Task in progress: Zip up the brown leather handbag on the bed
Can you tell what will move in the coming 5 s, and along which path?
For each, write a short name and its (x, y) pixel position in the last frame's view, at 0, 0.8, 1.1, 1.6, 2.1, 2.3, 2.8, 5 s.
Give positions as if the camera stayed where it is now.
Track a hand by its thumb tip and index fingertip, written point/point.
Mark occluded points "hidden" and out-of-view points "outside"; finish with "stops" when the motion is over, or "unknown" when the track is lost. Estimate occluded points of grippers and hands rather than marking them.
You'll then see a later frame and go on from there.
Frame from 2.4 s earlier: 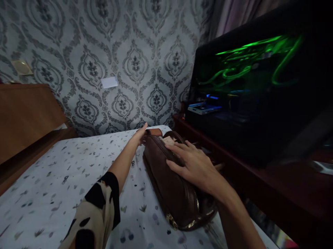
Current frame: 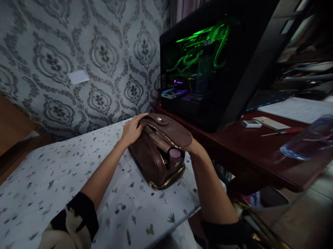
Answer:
brown leather handbag: (158, 149) (157, 152) (156, 150) (156, 150) (154, 148) (153, 151) (150, 153) (151, 153)
left hand: (142, 123)/(147, 114) (150, 136)/(155, 126) (179, 169)/(173, 144) (171, 162)/(173, 146) (177, 173)/(176, 152) (175, 167)/(174, 149) (131, 127)/(128, 123) (140, 113)/(139, 115)

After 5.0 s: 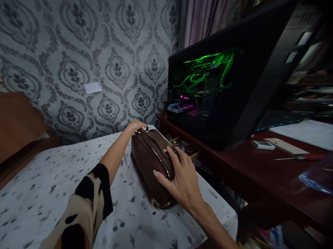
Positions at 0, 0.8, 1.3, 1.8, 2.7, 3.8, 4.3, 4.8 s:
right hand: (155, 169)/(166, 147) (142, 152)/(151, 132) (142, 152)/(149, 134) (141, 152)/(148, 136) (140, 152)/(143, 140) (139, 151)/(144, 139) (139, 152)/(143, 140) (141, 150)/(143, 139)

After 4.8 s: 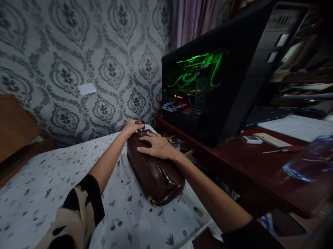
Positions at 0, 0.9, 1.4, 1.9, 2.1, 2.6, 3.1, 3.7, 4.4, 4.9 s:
right hand: (136, 149)/(139, 139) (148, 141)/(149, 139) (138, 153)/(142, 142) (139, 152)/(144, 138) (139, 152)/(145, 139) (138, 151)/(142, 138) (137, 152)/(141, 138) (145, 146)/(142, 141) (150, 175)/(150, 154) (150, 175)/(150, 154)

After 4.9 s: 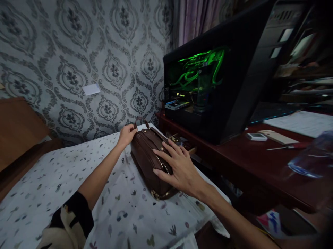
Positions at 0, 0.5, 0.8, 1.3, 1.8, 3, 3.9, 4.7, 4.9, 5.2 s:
left hand: (137, 130)/(134, 133) (148, 125)/(145, 125) (149, 120)/(146, 125) (149, 125)/(148, 128) (150, 126)/(149, 129) (150, 125)/(148, 129) (139, 130)/(134, 133) (142, 130)/(141, 132) (145, 130)/(144, 130) (154, 126)/(150, 128)
right hand: (153, 170)/(153, 151) (152, 165)/(153, 147) (149, 151)/(151, 138) (147, 152)/(150, 139) (147, 151)/(155, 135) (148, 147)/(154, 138) (152, 148)/(149, 142) (157, 153)/(153, 146) (158, 155)/(155, 145) (158, 156)/(156, 143)

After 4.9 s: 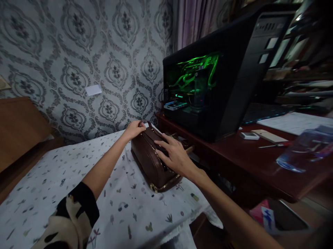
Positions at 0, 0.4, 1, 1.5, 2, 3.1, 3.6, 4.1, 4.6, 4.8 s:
left hand: (145, 128)/(145, 128) (154, 125)/(150, 127) (154, 124)/(151, 127) (145, 129)/(142, 129) (142, 128)/(139, 131) (155, 124)/(151, 128) (159, 126)/(154, 130) (147, 132)/(143, 134) (144, 131)/(143, 133) (146, 133)/(145, 135)
right hand: (157, 150)/(154, 142) (157, 152)/(156, 140) (155, 151)/(158, 140) (156, 152)/(153, 143) (155, 153)/(152, 147) (158, 161)/(157, 148) (157, 160)/(156, 148) (157, 160)/(155, 147) (155, 160)/(153, 150) (155, 160)/(153, 150)

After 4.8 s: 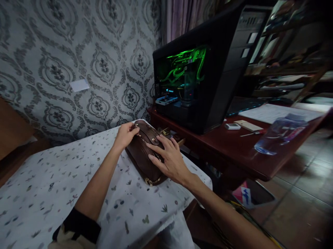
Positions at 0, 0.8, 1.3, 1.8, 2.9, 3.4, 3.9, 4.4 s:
left hand: (139, 128)/(138, 131) (150, 124)/(146, 127) (153, 124)/(149, 127) (148, 130)/(145, 130) (145, 131)/(142, 134) (154, 125)/(150, 126) (157, 125)/(153, 128) (146, 132)/(142, 134)
right hand: (149, 155)/(147, 145) (151, 160)/(153, 144) (150, 160)/(153, 143) (156, 164)/(160, 145) (160, 159)/(156, 146) (157, 156)/(157, 142) (154, 156)/(156, 140) (155, 157)/(150, 148)

